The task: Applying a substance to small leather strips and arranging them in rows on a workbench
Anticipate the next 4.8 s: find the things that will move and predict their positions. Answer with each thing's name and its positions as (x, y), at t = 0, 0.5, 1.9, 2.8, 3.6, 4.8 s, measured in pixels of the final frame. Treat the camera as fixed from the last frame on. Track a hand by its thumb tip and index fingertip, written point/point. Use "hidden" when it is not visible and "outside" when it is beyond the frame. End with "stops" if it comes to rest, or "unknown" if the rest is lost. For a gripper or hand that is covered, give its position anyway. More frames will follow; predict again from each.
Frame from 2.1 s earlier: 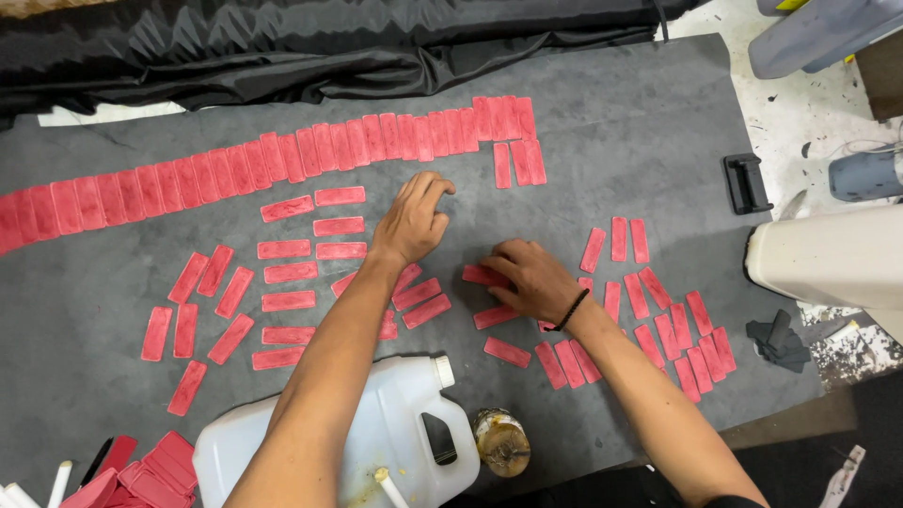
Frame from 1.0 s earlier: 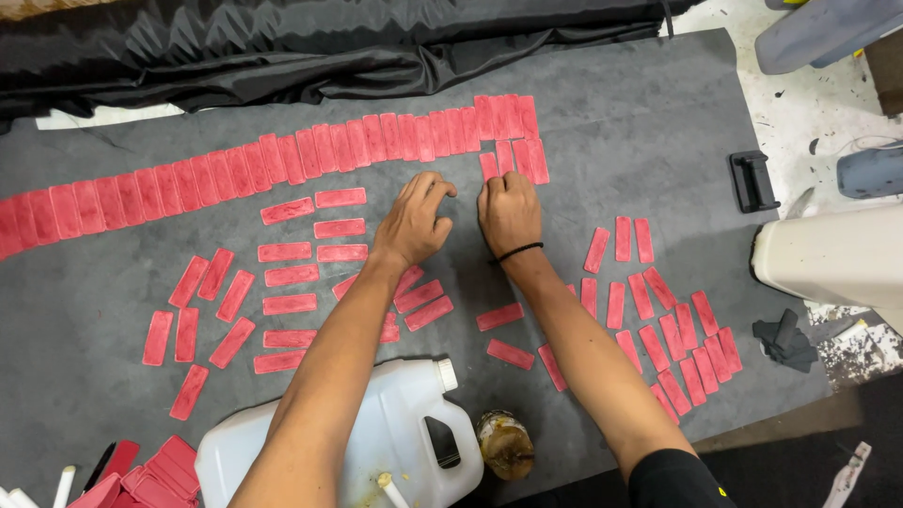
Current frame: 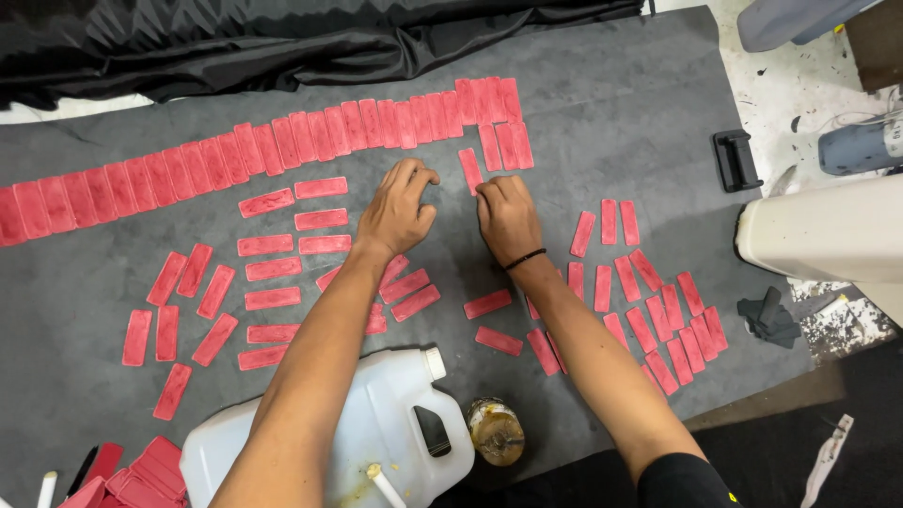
red leather strip: (487, 303) (487, 303) (458, 182) (456, 158) stops
red leather strip: (581, 233) (581, 233) (581, 233) (581, 233) (578, 231) (439, 179)
right hand: (480, 192)/(477, 191) (469, 176)/(466, 176) (461, 206)/(461, 203) (460, 184)/(458, 184) (564, 229)/(575, 219) (439, 224)/(441, 222)

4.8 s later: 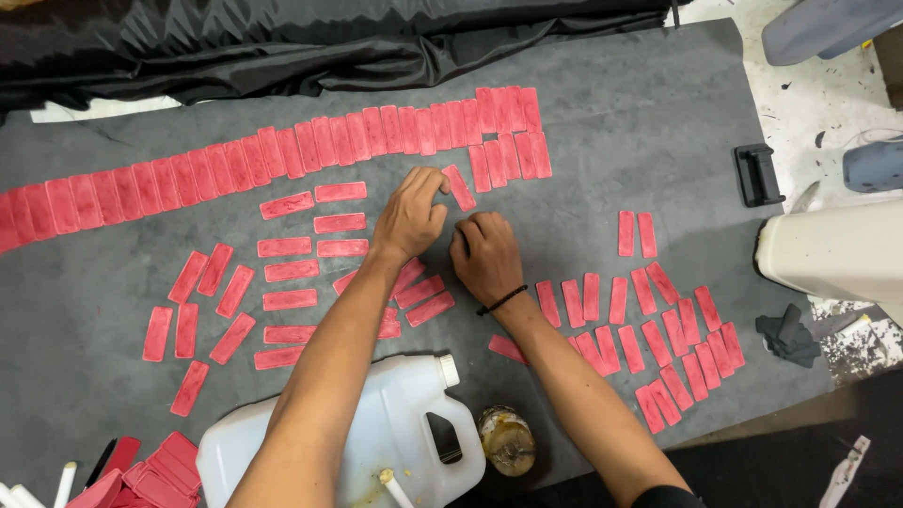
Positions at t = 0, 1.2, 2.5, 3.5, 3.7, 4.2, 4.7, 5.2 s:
red leather strip: (547, 303) (547, 303) (444, 232) (444, 181) (446, 177) stops
red leather strip: (573, 302) (573, 302) (573, 302) (573, 302) (573, 302) (573, 302) (570, 295) (513, 271)
red leather strip: (591, 296) (591, 296) (591, 296) (591, 296) (591, 296) (591, 296) (590, 288) (523, 287)
left hand: (433, 208)/(446, 193) (429, 207)/(454, 183) (416, 196)/(435, 176) (418, 197)/(439, 174) (418, 199)/(440, 173) (420, 197)/(441, 173) (412, 184)/(429, 166) (509, 291)/(513, 280)
right hand: (457, 231)/(459, 229) (477, 251)/(478, 245) (450, 250)/(452, 248) (437, 230)/(441, 210) (436, 228)/(442, 205) (464, 248)/(470, 223) (560, 321)/(569, 301) (526, 292)/(525, 279)

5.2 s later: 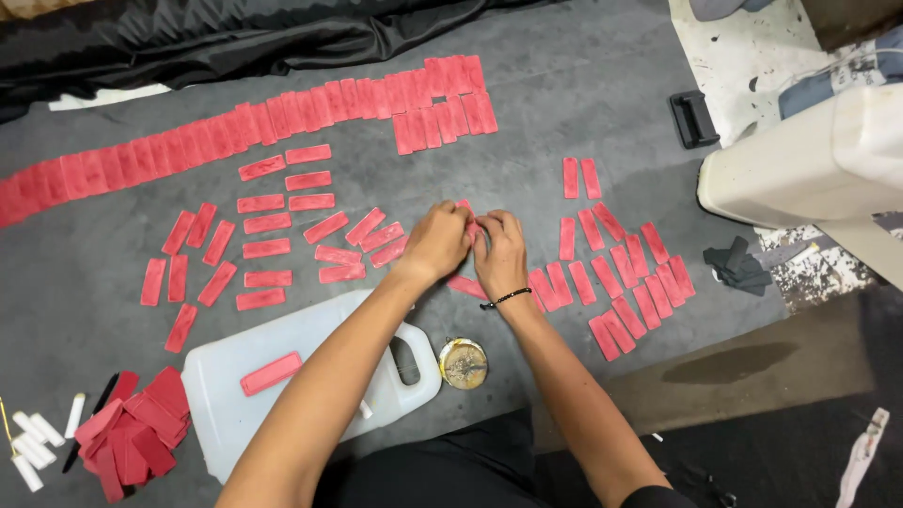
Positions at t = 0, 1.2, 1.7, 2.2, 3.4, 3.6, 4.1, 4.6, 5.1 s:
red leather strip: (466, 216) (463, 209) (409, 177) (474, 171) (482, 152) stops
red leather strip: (474, 229) (475, 205) (421, 175) (504, 151) stops
red leather strip: (570, 178) (570, 178) (570, 178) (570, 178) (570, 178) (538, 189) (458, 219) (463, 222) (449, 189)
red leather strip: (590, 178) (590, 178) (590, 178) (590, 178) (590, 178) (555, 189) (469, 216) (474, 219) (465, 185)
left hand: (463, 234)/(468, 226) (456, 218)/(449, 194) (401, 184)/(404, 165) (464, 172)/(462, 162) (475, 165)/(476, 163) (474, 174)/(482, 172) (439, 211)/(452, 205) (468, 246)/(454, 215) (449, 217)/(444, 181)
right hand: (478, 234)/(477, 222) (472, 224)/(485, 197) (429, 184)/(437, 176) (501, 156)/(517, 138) (513, 162)/(511, 157) (548, 173)/(561, 155) (456, 238)/(465, 209) (478, 239)/(477, 213) (468, 206)/(469, 194)

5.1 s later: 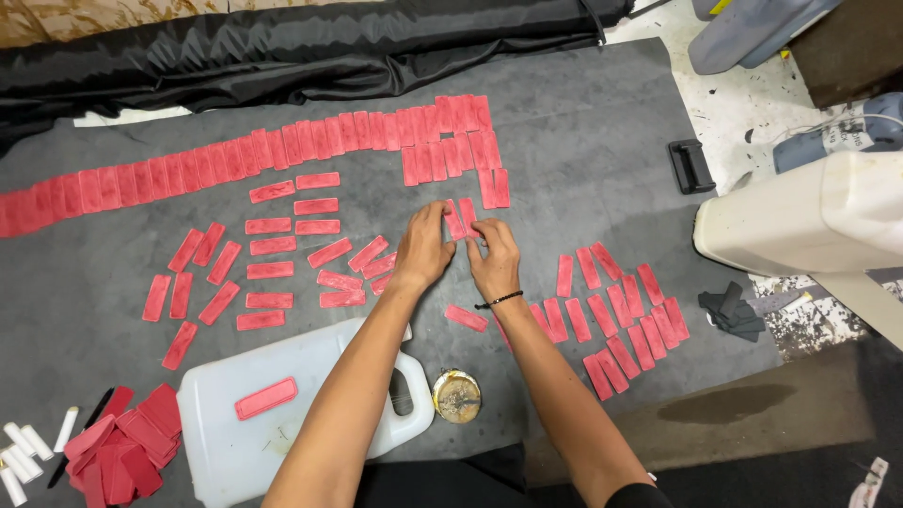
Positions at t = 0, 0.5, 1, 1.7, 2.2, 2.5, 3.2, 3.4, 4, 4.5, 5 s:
red leather strip: (453, 219) (455, 205) (460, 199) stops
red leather strip: (468, 216) (472, 199) stops
red leather strip: (506, 330) (506, 330) (506, 330) (506, 330) (490, 273) (488, 266) (415, 241) (393, 229) (404, 221) stops
red leather strip: (525, 326) (525, 326) (525, 326) (525, 326) (504, 265) (501, 260) (428, 239) (407, 227) (416, 216) (422, 206) (421, 208)
red leather strip: (540, 321) (540, 321) (540, 321) (540, 321) (515, 260) (514, 257) (451, 248) (434, 235) (436, 204) stops
red leather strip: (555, 319) (555, 319) (555, 319) (555, 319) (538, 265) (537, 257) (464, 248) (448, 234) (447, 202) stops
left hand: (451, 246)/(448, 212) (455, 228)/(450, 199) (460, 221)/(455, 200) (498, 263)/(507, 254) (454, 273)/(464, 269) (497, 300)/(510, 279) (418, 272)/(433, 254) (396, 258)/(413, 241) (403, 245)/(419, 226) (407, 233)/(422, 210) (406, 231)/(409, 227)
right hand: (470, 237)/(472, 225) (476, 218)/(474, 208) (497, 221)/(493, 213) (507, 360)/(532, 322) (493, 295)/(510, 260) (516, 298)/(519, 262) (445, 297)/(443, 260) (432, 283)/(426, 247) (437, 245)/(426, 214) (426, 252)/(412, 233) (425, 251)/(411, 233)

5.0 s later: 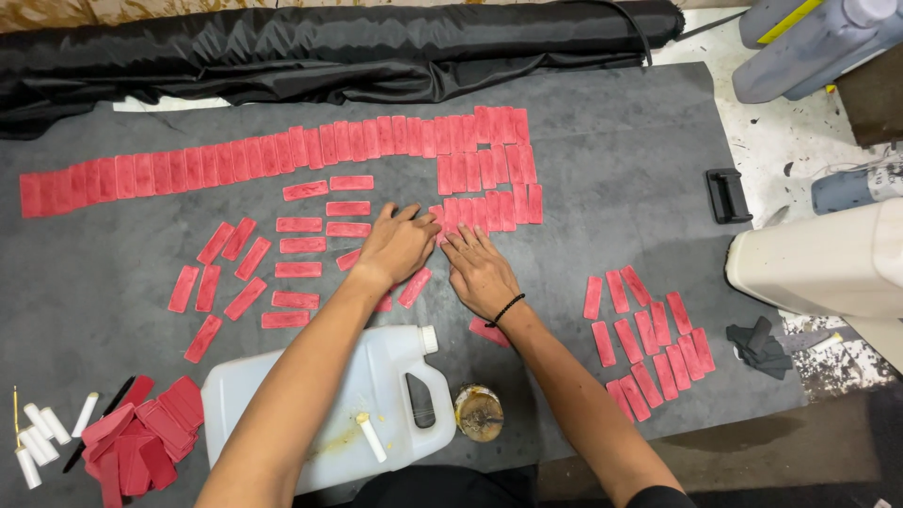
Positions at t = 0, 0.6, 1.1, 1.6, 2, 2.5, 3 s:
left hand: (435, 239)/(437, 235) (431, 237)/(437, 223) (433, 235)/(433, 222) (436, 234)/(434, 232) (432, 236)/(432, 235) (430, 232)/(435, 226) (414, 231)/(436, 222)
right hand: (454, 262)/(441, 243) (454, 262)/(441, 242) (453, 254)/(440, 240) (452, 243)/(441, 237) (457, 243)/(443, 232) (467, 240)/(461, 230) (491, 247)/(484, 226)

